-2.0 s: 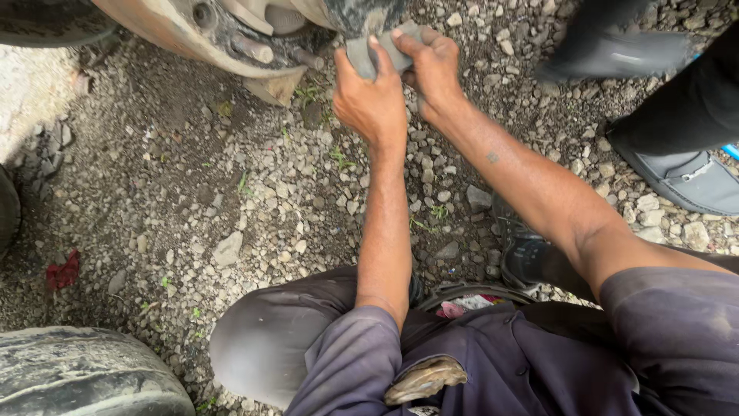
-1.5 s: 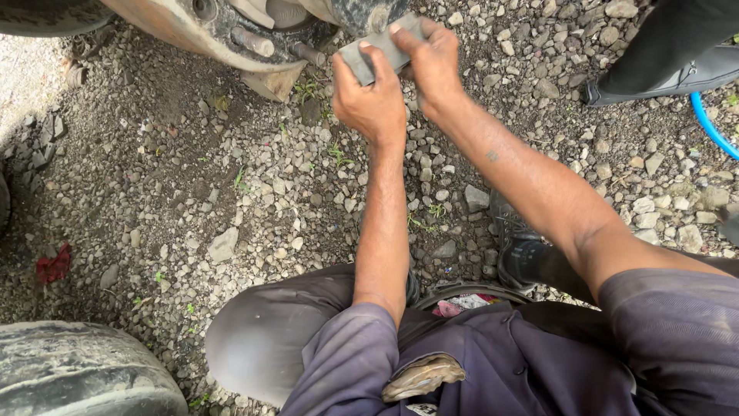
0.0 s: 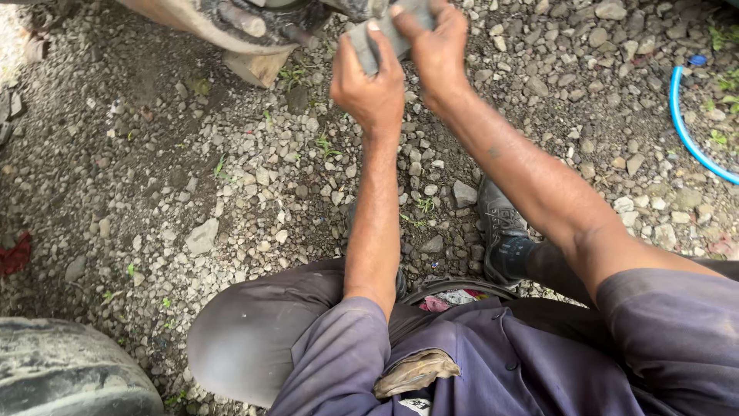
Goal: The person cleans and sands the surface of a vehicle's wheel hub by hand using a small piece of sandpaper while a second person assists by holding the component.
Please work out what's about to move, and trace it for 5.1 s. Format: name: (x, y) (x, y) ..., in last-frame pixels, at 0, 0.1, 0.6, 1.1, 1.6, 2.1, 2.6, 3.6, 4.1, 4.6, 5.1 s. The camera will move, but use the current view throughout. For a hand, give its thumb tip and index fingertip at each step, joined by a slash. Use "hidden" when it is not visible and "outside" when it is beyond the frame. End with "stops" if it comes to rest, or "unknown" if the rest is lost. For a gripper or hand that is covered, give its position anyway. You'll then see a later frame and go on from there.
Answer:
gray sandpaper piece: (389, 34) (386, 30) (388, 30) (397, 30) (391, 19) (388, 13) outside outside outside outside outside
left hand: (372, 28)/(367, 32) (373, 28)/(367, 32) (371, 26)/(369, 33) (376, 31)/(378, 40) (370, 21)/(376, 29) (375, 20)/(378, 21) (371, 23)/(391, 23) (377, 9)/(403, 4) (366, 12)/(382, 2) (362, 12)/(390, 20) (373, 11)/(394, 6)
right hand: (398, 14)/(398, 12) (393, 15)/(393, 14) (397, 10)/(400, 9) (405, 7)/(409, 3) outside outside outside outside outside outside outside

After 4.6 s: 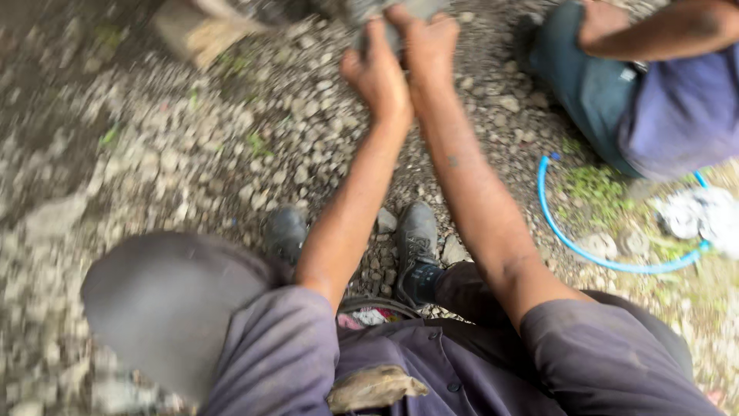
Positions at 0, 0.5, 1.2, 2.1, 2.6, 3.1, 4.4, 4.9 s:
gray sandpaper piece: (398, 21) (418, 12) (412, 16) (409, 18) (412, 25) (406, 26) (400, 26) (401, 8)
left hand: (371, 21)/(388, 40) (387, 24)/(401, 29) (385, 29)/(399, 31) (378, 32)/(388, 34) (381, 33)/(392, 40) (374, 27)/(388, 35) (341, 28)/(365, 39) (337, 26)/(365, 33)
right hand: (393, 12)/(401, 24) (400, 20)/(407, 13) (395, 24)/(401, 16) (389, 28)/(395, 23) (423, 14)/outside (399, 58)/(397, 27) (412, 37)/(400, 9) (407, 13)/(405, 2)

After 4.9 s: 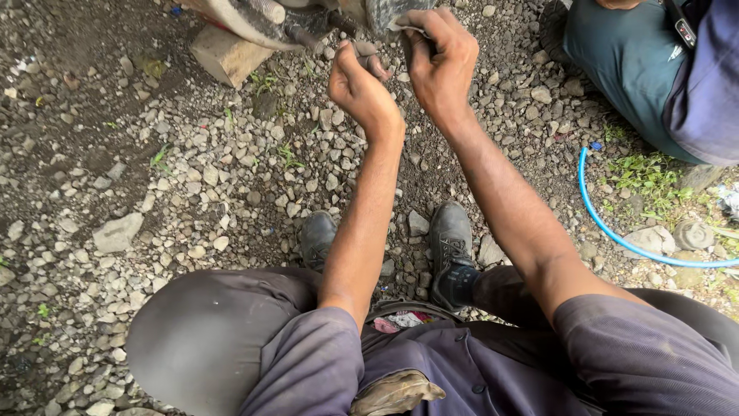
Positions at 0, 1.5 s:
right hand: (413, 30)/(410, 20) (431, 30)/(408, 11)

